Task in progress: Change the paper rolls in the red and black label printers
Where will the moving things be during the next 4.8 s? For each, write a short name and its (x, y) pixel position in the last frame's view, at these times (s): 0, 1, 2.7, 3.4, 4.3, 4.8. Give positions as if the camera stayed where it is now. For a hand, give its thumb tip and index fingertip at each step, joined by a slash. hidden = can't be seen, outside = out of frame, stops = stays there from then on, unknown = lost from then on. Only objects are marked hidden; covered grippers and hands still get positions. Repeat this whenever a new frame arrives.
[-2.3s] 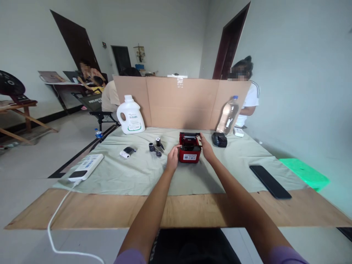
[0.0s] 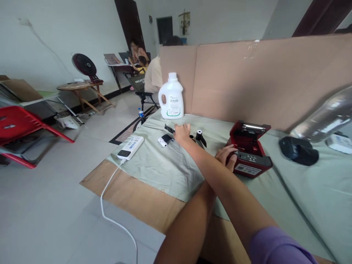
red label printer: (249, 153) (251, 151) (244, 158) (239, 155) (241, 156) (242, 156)
black paper roll with white core: (192, 139) (200, 138) hidden hidden hidden hidden
left hand: (236, 156)/(239, 151) (240, 163)/(238, 152) (257, 152)/(257, 154) (238, 147)/(228, 132) (206, 138)/(206, 132) (201, 137)/(203, 132)
right hand: (175, 133)/(176, 130) (207, 131)/(205, 128) (264, 149)/(258, 135) (261, 154)/(258, 141) (266, 154)/(258, 142) (267, 154)/(259, 143)

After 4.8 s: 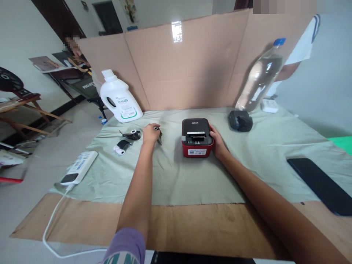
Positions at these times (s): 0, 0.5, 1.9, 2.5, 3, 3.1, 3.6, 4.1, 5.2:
red label printer: (197, 139) (197, 137) (202, 139) (135, 119) (131, 121) stops
black label printer: (240, 121) (240, 121) (240, 121) (240, 121) (240, 121) (240, 121) (241, 120) (235, 124) (202, 144)
black paper roll with white core: (157, 131) (163, 137) stops
left hand: (158, 131)/(160, 126) (148, 128)/(143, 123) unknown
right hand: (210, 131)/(205, 123) (210, 131)/(205, 123) (205, 153)/(209, 133) (136, 126)/(136, 113) (146, 127)/(148, 115) (170, 127)/(172, 117) (240, 124)/(257, 117) (227, 126)/(248, 108) (220, 133)/(219, 129)

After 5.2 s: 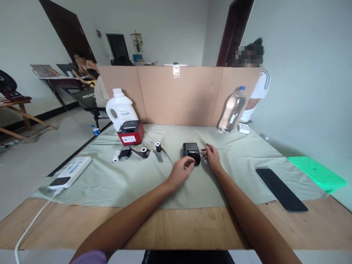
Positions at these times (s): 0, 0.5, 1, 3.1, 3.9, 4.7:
black paper roll with long loose end: hidden hidden hidden (220, 140) (230, 140) (228, 139)
left hand: (194, 164)/(195, 163) (183, 149)/(181, 145) (183, 151)/(183, 146) (180, 144)/(183, 142) (182, 145)/(186, 144) (183, 147)/(181, 142)
right hand: (205, 146)/(205, 143) (201, 148)/(199, 145) (200, 148)/(197, 154) (215, 134)/(218, 132) (225, 135)/(230, 132) (194, 140)/(193, 135)

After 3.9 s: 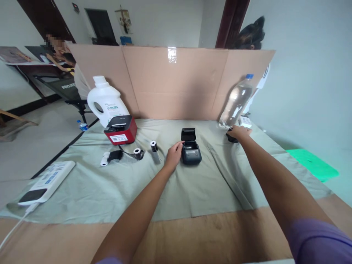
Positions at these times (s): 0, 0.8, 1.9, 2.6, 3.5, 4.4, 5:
left hand: (181, 144)/(185, 142) (183, 146)/(179, 140) (184, 146)/(183, 143) (179, 145)/(180, 143) (135, 144)/(135, 143) (178, 149)/(178, 143) (181, 150)/(181, 149)
right hand: (227, 131)/(232, 127) (194, 139)/(193, 132) (194, 145)/(194, 140) (195, 145)/(195, 141) (194, 145)/(194, 140) (197, 149)/(194, 140) (196, 149)/(193, 139)

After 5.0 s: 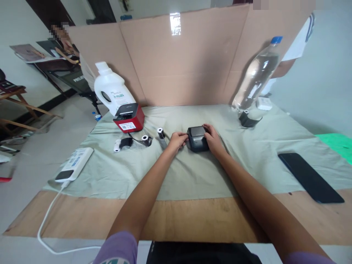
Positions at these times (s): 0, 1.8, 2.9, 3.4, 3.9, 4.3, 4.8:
black paper roll with white core: (146, 140) (146, 140) (146, 140) (148, 140) (167, 125) (190, 123) (195, 127)
right hand: (204, 135)/(202, 125) (127, 136)/(127, 134) (116, 154)/(117, 147) (152, 140)/(142, 141) (171, 129)/(168, 124) (197, 117)/(189, 111) (199, 120)/(198, 116)

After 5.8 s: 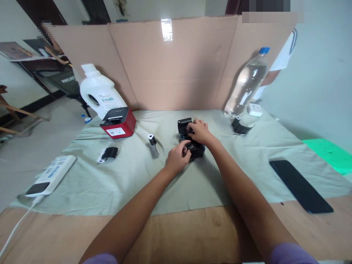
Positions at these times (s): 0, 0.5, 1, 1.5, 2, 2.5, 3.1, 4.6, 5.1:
red label printer: (118, 123) (118, 123) (118, 123) (118, 123) (118, 123) (118, 123) (118, 123) (118, 123) (126, 119)
black label printer: (194, 145) (192, 141) (193, 144) (194, 143) (193, 143) (219, 122) stops
black paper roll with long loose end: (238, 125) (238, 125) (238, 125) (238, 125) (238, 125) (238, 125) (239, 123) (126, 150) (126, 150)
left hand: (187, 151)/(190, 143) (193, 154)/(199, 146) (195, 156)/(200, 147) (195, 155)/(187, 135) (194, 154)/(188, 134) (219, 132)/(218, 114) (210, 166)/(211, 150) (93, 117)/(95, 115) (104, 117)/(109, 117)
right hand: (190, 133)/(187, 129) (192, 127)/(187, 124) (194, 136)/(189, 134) (190, 137)/(192, 131) (193, 128)/(191, 134) (227, 113)/(221, 119) (237, 122)/(239, 117) unknown

